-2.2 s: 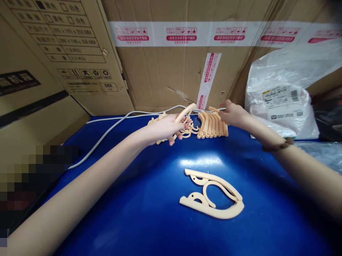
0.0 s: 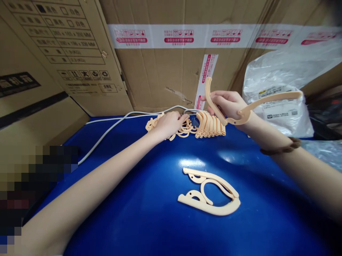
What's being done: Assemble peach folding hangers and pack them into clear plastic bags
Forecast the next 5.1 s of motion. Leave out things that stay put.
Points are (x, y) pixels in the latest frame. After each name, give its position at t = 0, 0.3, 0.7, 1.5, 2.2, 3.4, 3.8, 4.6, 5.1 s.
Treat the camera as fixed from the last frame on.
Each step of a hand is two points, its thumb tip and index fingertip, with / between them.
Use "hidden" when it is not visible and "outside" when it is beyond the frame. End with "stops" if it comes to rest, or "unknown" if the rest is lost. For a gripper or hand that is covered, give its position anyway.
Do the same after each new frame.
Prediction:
peach folding hanger: (235, 118) (197, 105) (188, 116) hidden hidden hidden hidden hidden hidden
peach folding hanger: (211, 193) (211, 193) (211, 193) (211, 193) (211, 193) (211, 193) (211, 193) (201, 158) (218, 152)
left hand: (188, 113)/(182, 121) (188, 109)/(190, 117) (187, 112)/(190, 120) (164, 114)/(163, 119) (204, 133)/(204, 124) (207, 134)/(205, 124) (198, 184)/(195, 169) (186, 128)/(185, 131) (178, 113)/(170, 131)
right hand: (209, 98)/(206, 102) (214, 97)/(223, 92) (199, 114)/(199, 117) (214, 106)/(214, 106) (218, 122)/(213, 122) (214, 124)/(211, 123) (207, 133)/(207, 133) (185, 137)/(190, 139) (195, 128)/(193, 131)

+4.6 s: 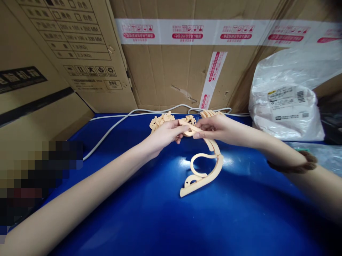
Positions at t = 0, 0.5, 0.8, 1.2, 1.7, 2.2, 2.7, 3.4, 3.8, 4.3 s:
peach folding hanger: (207, 158) (227, 153) (230, 149) (231, 136) (194, 101) (185, 114) (186, 129) (186, 127) (190, 128) (190, 136)
peach hanger arm: hidden hidden hidden hidden hidden hidden (216, 103) (224, 116) (223, 118) hidden
left hand: (192, 127)/(191, 130) (185, 111)/(176, 129) (179, 112)/(173, 128) (165, 113)/(163, 115) (191, 109)/(192, 118) (191, 132)/(199, 122) (184, 141)/(186, 135) (193, 134)/(188, 131) (199, 126)/(189, 135) (193, 120)/(186, 128)
right hand: (192, 137)/(196, 138) (201, 127)/(198, 130) (195, 128)/(198, 137) (209, 106)/(200, 106) (226, 93)/(236, 87) (206, 113)/(204, 111) (216, 108)/(215, 116) (220, 114)/(220, 114) (217, 116)/(217, 113) (195, 120)/(197, 132)

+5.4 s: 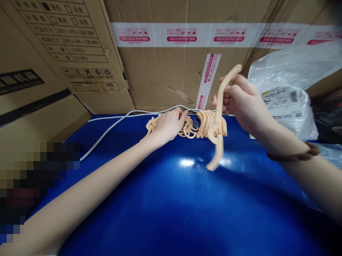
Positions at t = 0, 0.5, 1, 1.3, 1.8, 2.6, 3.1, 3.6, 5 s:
peach folding hanger: (219, 119) (189, 116) hidden hidden hidden hidden hidden hidden hidden
peach hanger arm: hidden hidden (215, 94) (221, 108) (223, 123) (224, 123) hidden hidden hidden
left hand: (188, 111)/(186, 121) (186, 113)/(191, 118) (170, 111)/(172, 118) (164, 114)/(161, 111) (159, 119)/(153, 113) (203, 137)/(205, 125) (204, 139)/(205, 124) (204, 139)/(204, 125) (205, 141)/(203, 121)
right hand: (220, 90)/(221, 84) (205, 110)/(201, 110) (213, 91)/(209, 100) (219, 107)/(218, 108) (227, 127)/(221, 126) (225, 123)/(221, 117) (221, 124)/(219, 117) (220, 123)/(221, 115) (219, 122)/(217, 123)

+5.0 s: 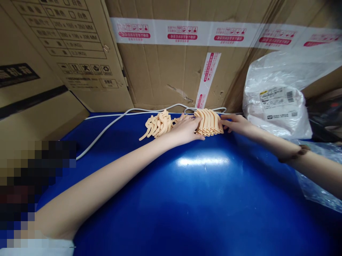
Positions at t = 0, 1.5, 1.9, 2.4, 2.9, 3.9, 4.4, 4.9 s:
left hand: (204, 140)/(202, 120) (188, 178)/(184, 150) (183, 171)/(183, 151) stops
right hand: (218, 121)/(215, 122) (193, 171)/(185, 150) (193, 171)/(185, 150) (193, 171)/(185, 149) (193, 170)/(186, 149) (197, 146)/(191, 140) (187, 123)/(188, 125) (183, 120)/(182, 124)

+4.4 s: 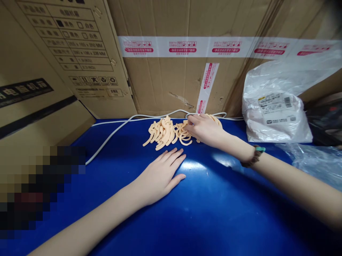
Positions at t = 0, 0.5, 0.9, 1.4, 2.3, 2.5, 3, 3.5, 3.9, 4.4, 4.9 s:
peach hanger hook: hidden hidden (188, 156) (194, 184) (179, 164) (179, 164) (180, 166) (180, 166) (180, 166) (181, 166) (177, 168)
peach hanger arm: hidden hidden hidden hidden hidden hidden hidden (216, 127) (216, 127) (203, 133) (200, 161)
peach hanger arm: hidden hidden hidden hidden hidden hidden hidden (220, 125) (220, 125) (206, 130) (203, 158)
left hand: (186, 176)/(186, 156) (186, 176)/(186, 157) (184, 173)/(185, 158) (192, 179)/(185, 185) (172, 168)/(169, 175) (171, 168)/(167, 175) (173, 168)/(169, 174) (175, 166)/(170, 172) (176, 166)/(171, 172) (177, 167)/(169, 175) (171, 166)/(164, 174)
right hand: (189, 128)/(190, 130) (185, 126)/(184, 129) (195, 147)/(197, 150) (195, 174)/(193, 175) (222, 135)/(222, 132) (219, 125)/(223, 122) (212, 125)/(221, 121) (215, 125)/(218, 124) (218, 125)/(219, 125) (213, 142)/(209, 136) (209, 168)/(202, 157)

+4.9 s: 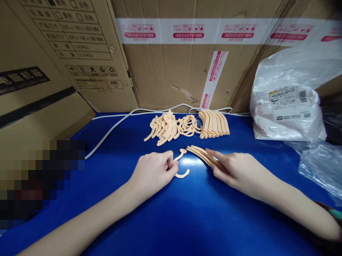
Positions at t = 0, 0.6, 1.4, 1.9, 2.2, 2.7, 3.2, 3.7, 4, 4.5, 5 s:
peach hanger hook: (180, 164) (178, 165) (180, 168) (191, 189) (192, 191) (234, 156) (220, 160) (212, 155) (204, 158) (209, 156) (209, 158)
peach hanger arm: (203, 158) (203, 158) (202, 159) (202, 159) (202, 159) (208, 164) (207, 166) (191, 172) (183, 177) (181, 181) hidden
left hand: (173, 162)/(166, 170) (172, 162)/(167, 166) (179, 161)/(168, 175) (190, 182)/(175, 194) (192, 185)/(179, 197) (186, 165)/(191, 158) (195, 185)/(194, 156) (189, 174)/(193, 156) (191, 179)/(190, 165) (188, 181)/(196, 170) (186, 184)/(196, 176)
right hand: (213, 165)/(206, 153) (212, 168)/(205, 152) (207, 168)/(196, 155) (206, 177)/(201, 166) (207, 183)/(200, 178) (221, 158)/(221, 162) (210, 162)/(208, 166) (209, 160)/(212, 168) (199, 172)/(201, 178) (201, 172)/(200, 174) (201, 171)/(200, 174)

